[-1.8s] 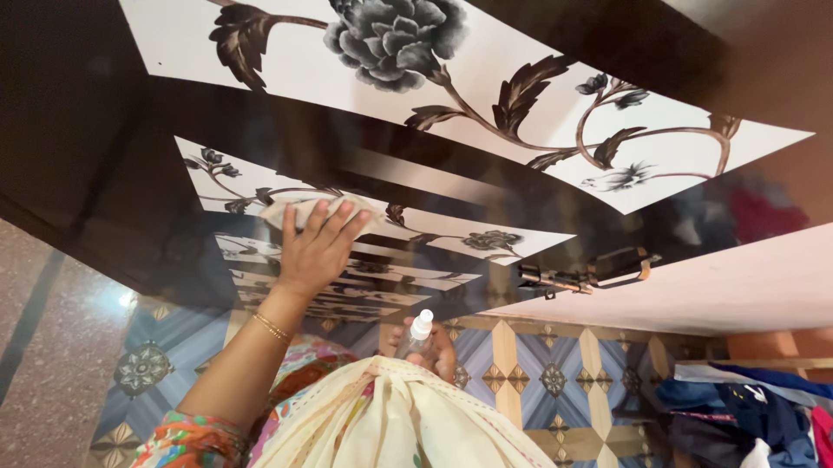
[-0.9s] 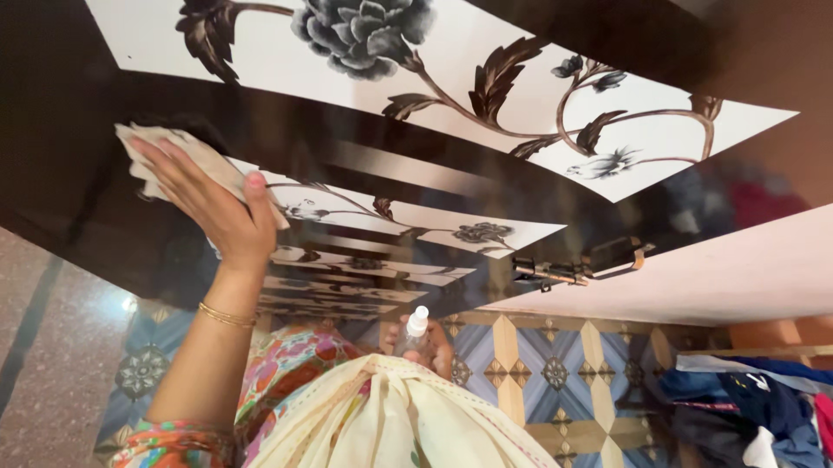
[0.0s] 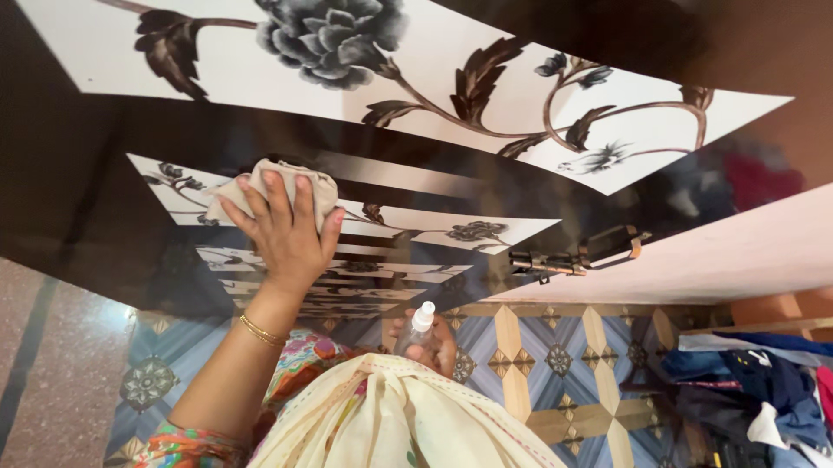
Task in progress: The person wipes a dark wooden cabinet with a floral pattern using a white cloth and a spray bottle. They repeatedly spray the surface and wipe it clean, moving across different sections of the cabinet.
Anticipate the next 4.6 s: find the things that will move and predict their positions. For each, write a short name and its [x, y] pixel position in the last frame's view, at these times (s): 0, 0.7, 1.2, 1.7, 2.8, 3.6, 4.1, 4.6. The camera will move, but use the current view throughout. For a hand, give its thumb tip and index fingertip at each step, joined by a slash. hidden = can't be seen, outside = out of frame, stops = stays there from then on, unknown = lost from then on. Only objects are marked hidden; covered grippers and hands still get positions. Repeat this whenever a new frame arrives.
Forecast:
white cloth: [276, 195] [459, 101] [438, 91] [395, 140] [559, 100] [563, 121] [479, 120] [337, 13]
small clear spray bottle: [418, 331] [421, 328] [422, 337] [454, 332] [449, 341] [437, 341] [442, 334] [602, 160]
left hand: [338, 214]/[303, 182] [488, 141]/[527, 85] [475, 151]/[496, 94] [439, 186]/[445, 139] [560, 147]/[645, 108] [573, 163]/[653, 138] [519, 167]/[548, 111] [447, 93]/outside
right hand: [412, 350]/[416, 316] [415, 350]/[416, 315] [421, 351]/[422, 317] [455, 350]/[451, 308] [464, 369]/[440, 316] [450, 365]/[427, 321] [447, 353]/[439, 309] [533, 175]/[617, 130]

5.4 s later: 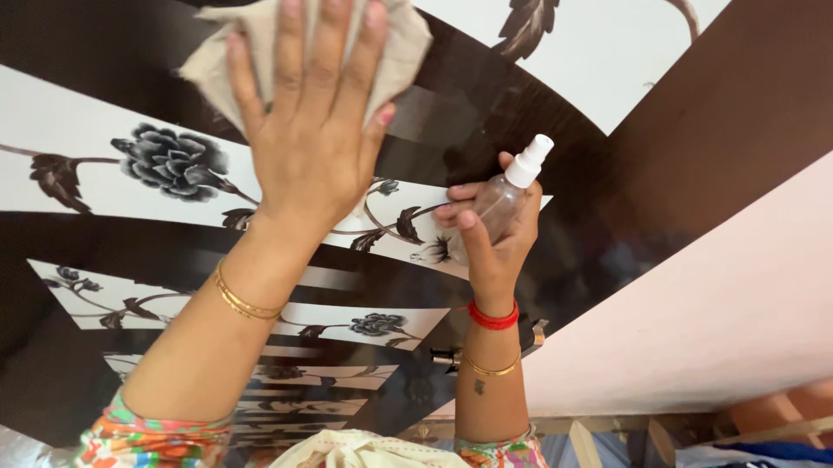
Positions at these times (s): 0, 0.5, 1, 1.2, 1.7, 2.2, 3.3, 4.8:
white cloth: [310, 58] [265, 176] [239, 216] [245, 232] [252, 243] [250, 242] [234, 240] outside
small clear spray bottle: [502, 198] [509, 203] [473, 206] [462, 198] [468, 231] [295, 104] [289, 270] [421, 259]
left hand: [392, 117]/[381, 33] [331, 210]/[295, 156] [309, 235]/[269, 186] [316, 252]/[285, 207] [315, 262]/[291, 217] [315, 262]/[288, 217] [306, 268]/[285, 230] [509, 76]/outside
right hand: [464, 206]/[507, 158] [468, 216]/[518, 164] [459, 212]/[490, 162] [452, 195]/[521, 132] [424, 196]/[492, 145] [264, 122]/[257, 16] [287, 278]/[267, 220] [399, 255]/[428, 213]

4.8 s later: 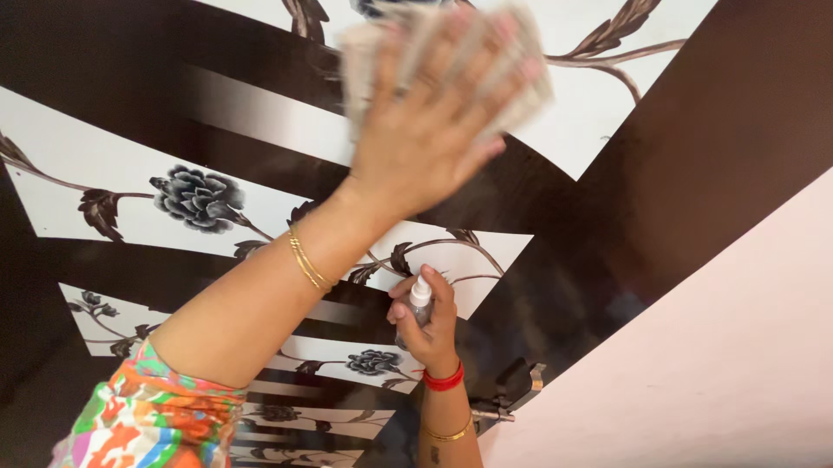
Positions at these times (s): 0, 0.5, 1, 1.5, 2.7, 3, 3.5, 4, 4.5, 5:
white cloth: [442, 72] [439, 155] [255, 231] [206, 303] [208, 299] [211, 307] [226, 288] [256, 296] [253, 295] [255, 271]
small clear spray bottle: [418, 307] [412, 310] [409, 316] [395, 332] [354, 343] stops
left hand: [490, 160]/[528, 82] [486, 210]/[512, 154] [310, 250]/[282, 204] [253, 316]/[228, 280] [258, 316]/[235, 276] [267, 321]/[234, 280] [230, 316]/[236, 280] [245, 313]/[262, 279] [259, 311]/[268, 277] [289, 296]/[268, 254]
right hand: [399, 303]/[425, 266] [398, 306]/[424, 267] [397, 307]/[429, 271] [386, 322]/[417, 287] [344, 339]/[362, 302] [342, 340]/[361, 301] [344, 338]/[366, 299] [344, 342]/[365, 302] [344, 343]/[364, 306] [345, 345]/[365, 309]

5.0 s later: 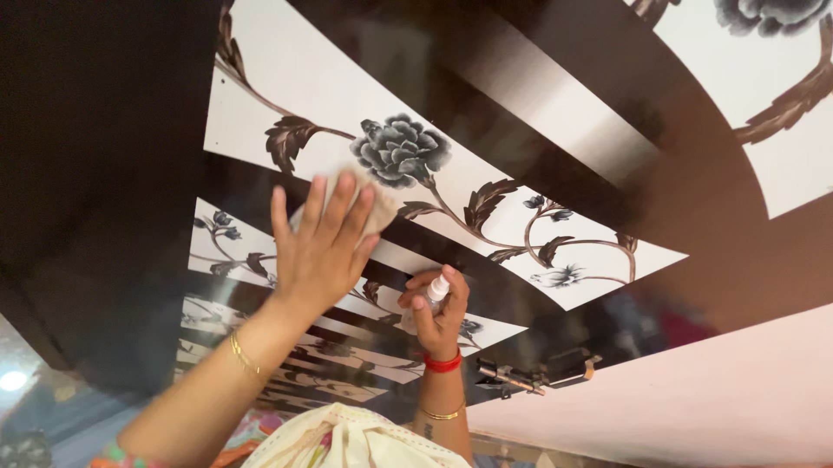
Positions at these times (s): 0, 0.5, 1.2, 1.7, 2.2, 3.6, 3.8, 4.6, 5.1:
white cloth: [346, 205] [291, 173] [293, 108] [335, 157] [271, 257] [342, 282] [345, 280] [363, 293] [363, 277]
small clear spray bottle: [427, 302] [429, 308] [432, 309] [435, 308] [431, 303] [465, 376] [465, 371] [440, 362] [440, 363]
left hand: [374, 238]/[366, 190] [342, 205]/[308, 151] [351, 148]/[317, 81] [366, 195]/[355, 143] [295, 272]/[281, 238] [350, 298]/[361, 273] [359, 295]/[367, 268] [380, 310]/[393, 284] [390, 301]/[390, 265]
right hand: [417, 299]/[448, 268] [417, 301]/[447, 272] [420, 302]/[452, 273] [424, 302]/[456, 272] [421, 296]/[454, 267] [452, 369]/[496, 357] [452, 370]/[497, 354] [437, 361]/[467, 329] [438, 364]/[463, 330]

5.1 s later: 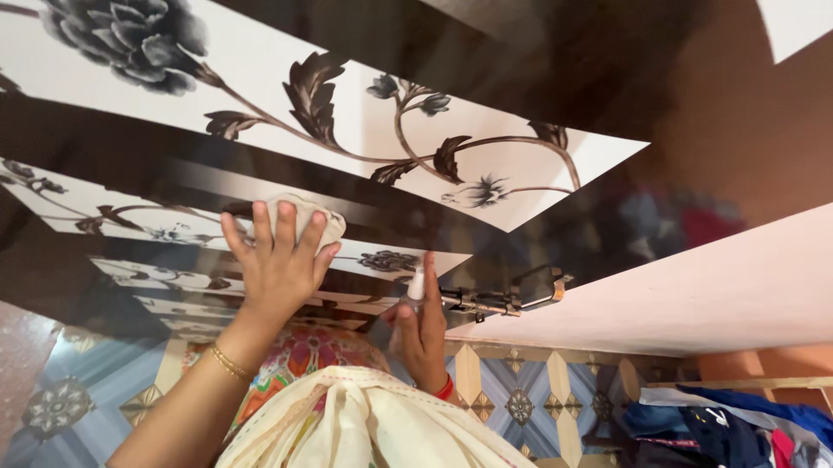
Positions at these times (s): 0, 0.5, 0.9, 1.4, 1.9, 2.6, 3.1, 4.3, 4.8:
white cloth: [297, 221] [349, 224] [365, 228] [405, 248] [398, 234] [382, 230] [382, 231] [249, 225] [221, 221]
small clear spray bottle: [409, 302] [407, 311] [414, 318] [427, 325] [432, 331] [448, 330] [463, 342] [397, 332] [399, 331]
left hand: [340, 243]/[322, 202] [356, 237]/[377, 214] [359, 240]/[399, 220] [399, 256]/[440, 241] [394, 235]/[438, 223] [400, 253]/[431, 230] [401, 252]/[434, 236] [256, 249]/[265, 219] [224, 246]/[231, 216]
right hand: [405, 304]/[432, 263] [406, 317]/[433, 273] [413, 319]/[445, 279] [427, 326]/[462, 290] [432, 331]/[467, 296] [447, 332]/[486, 298] [463, 342]/[500, 313] [394, 340]/[423, 297] [396, 338]/[426, 295]

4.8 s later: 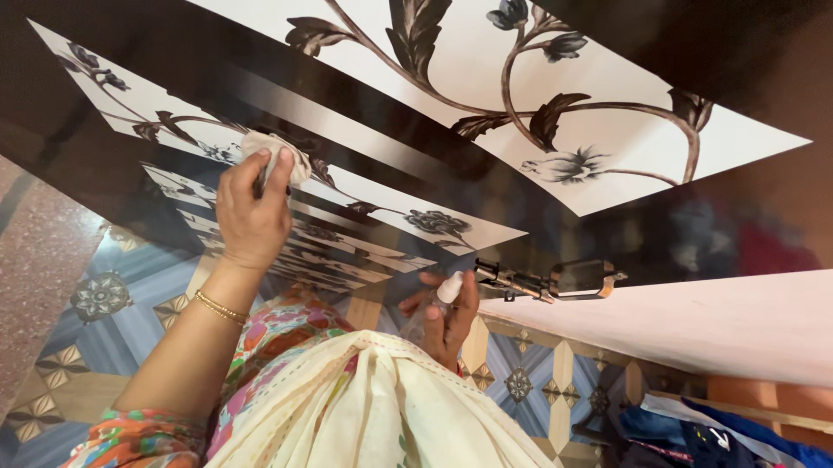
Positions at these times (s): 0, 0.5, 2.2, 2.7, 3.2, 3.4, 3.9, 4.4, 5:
white cloth: [276, 157] [307, 175] [333, 147] [315, 100] [344, 149] [338, 144] [359, 152] [357, 155] [312, 117]
small clear spray bottle: [436, 303] [434, 302] [472, 253] hidden hidden hidden [411, 255] [427, 255] [413, 263]
left hand: [274, 184]/[288, 154] [327, 213]/[319, 170] [336, 198]/[338, 144] [338, 162]/[320, 103] [371, 195]/[358, 146] [363, 188]/[361, 143] [363, 194]/[385, 155] [387, 190]/[388, 154] [343, 160]/[330, 118]
right hand: [432, 309]/[469, 272] [434, 307]/[468, 268] [462, 248]/[501, 213] unknown

